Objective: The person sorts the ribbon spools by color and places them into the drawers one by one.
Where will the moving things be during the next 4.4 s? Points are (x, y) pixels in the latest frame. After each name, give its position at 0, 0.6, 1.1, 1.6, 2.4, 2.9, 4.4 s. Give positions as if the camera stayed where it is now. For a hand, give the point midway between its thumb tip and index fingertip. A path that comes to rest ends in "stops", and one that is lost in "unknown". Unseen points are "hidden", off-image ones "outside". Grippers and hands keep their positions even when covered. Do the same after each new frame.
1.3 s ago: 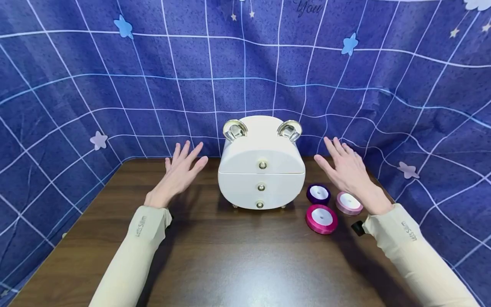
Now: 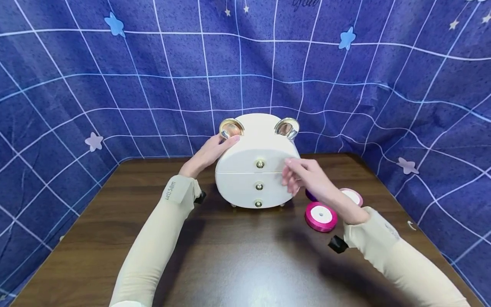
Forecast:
white arched top drawer with gold knob: (259, 161) (259, 160) (259, 165) (260, 173) (262, 184) stops
dark purple ribbon spool: (312, 194) (312, 194) (312, 194) (312, 194) (312, 194) hidden (317, 186)
right hand: (279, 169) (248, 165) (251, 172) (252, 184) (255, 200) (288, 192) (306, 185)

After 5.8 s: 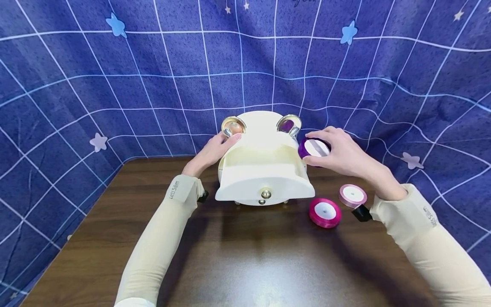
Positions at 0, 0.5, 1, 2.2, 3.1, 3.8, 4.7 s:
white arched top drawer with gold knob: (265, 182) (265, 182) (265, 182) (265, 182) (265, 177) (263, 167) (262, 159)
dark purple ribbon spool: (315, 150) (289, 151) (273, 155) (267, 167) (267, 167) (267, 167) hidden
right hand: (300, 149) (274, 150) (258, 156) (253, 216) (254, 191) (251, 177) (249, 167)

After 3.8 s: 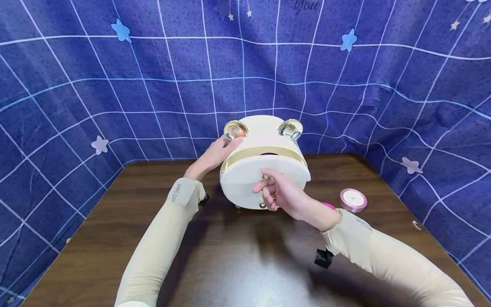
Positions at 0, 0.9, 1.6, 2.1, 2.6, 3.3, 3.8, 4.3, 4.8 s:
white rectangular middle drawer with gold knob: (262, 190) (262, 190) (263, 185) (264, 187) (265, 194) (267, 204) (268, 209) stops
right hand: (254, 180) (251, 170) (252, 192) (252, 194) (254, 206) (257, 223) (256, 230) (275, 227) (332, 174)

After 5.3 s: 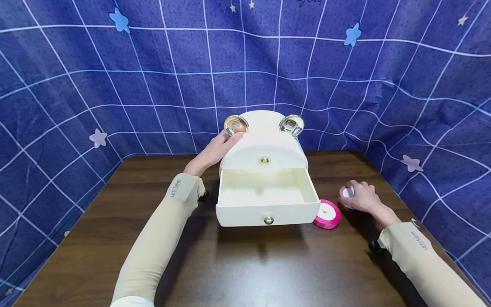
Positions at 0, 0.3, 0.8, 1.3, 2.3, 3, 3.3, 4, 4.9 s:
light pink ribbon spool: (351, 194) (350, 193) (341, 182) (330, 173) (297, 172) (275, 182) (273, 184) (269, 196) (269, 196)
right hand: (337, 192) (337, 189) (329, 178) (317, 168) (282, 171) (260, 183) (257, 185) (263, 180) (257, 226)

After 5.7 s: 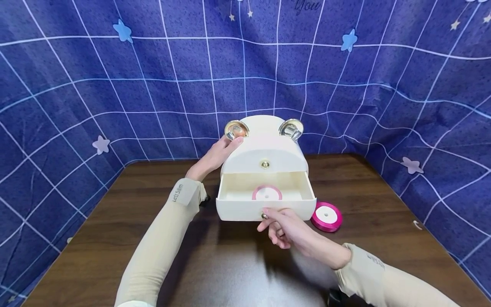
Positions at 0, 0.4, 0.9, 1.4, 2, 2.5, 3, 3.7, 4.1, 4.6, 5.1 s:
white rectangular middle drawer with gold knob: (265, 201) (266, 197) (266, 190) (265, 186) stops
white curved bottom drawer with gold knob: hidden hidden (263, 204) (263, 204) (263, 204) (263, 203) (263, 207) (265, 218) (267, 225) stops
right hand: (255, 220) (255, 213) (255, 200) (254, 193) (253, 208) (253, 209) (254, 216) (257, 234) (259, 241) (261, 251) (299, 192)

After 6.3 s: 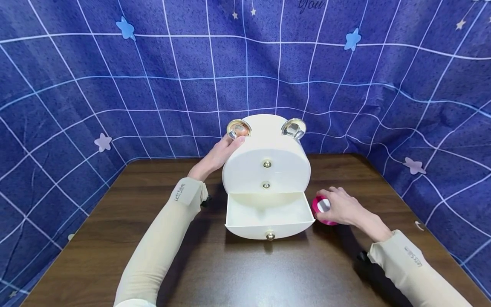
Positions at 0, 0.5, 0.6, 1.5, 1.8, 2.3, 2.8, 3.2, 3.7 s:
magenta ribbon spool: (325, 209) (322, 201) (321, 199) (301, 198) (293, 200) (280, 203) (272, 207) (266, 217) (266, 217)
right hand: (312, 206) (309, 197) (308, 196) (288, 196) (278, 198) (267, 202) (258, 206) (258, 207) (262, 249)

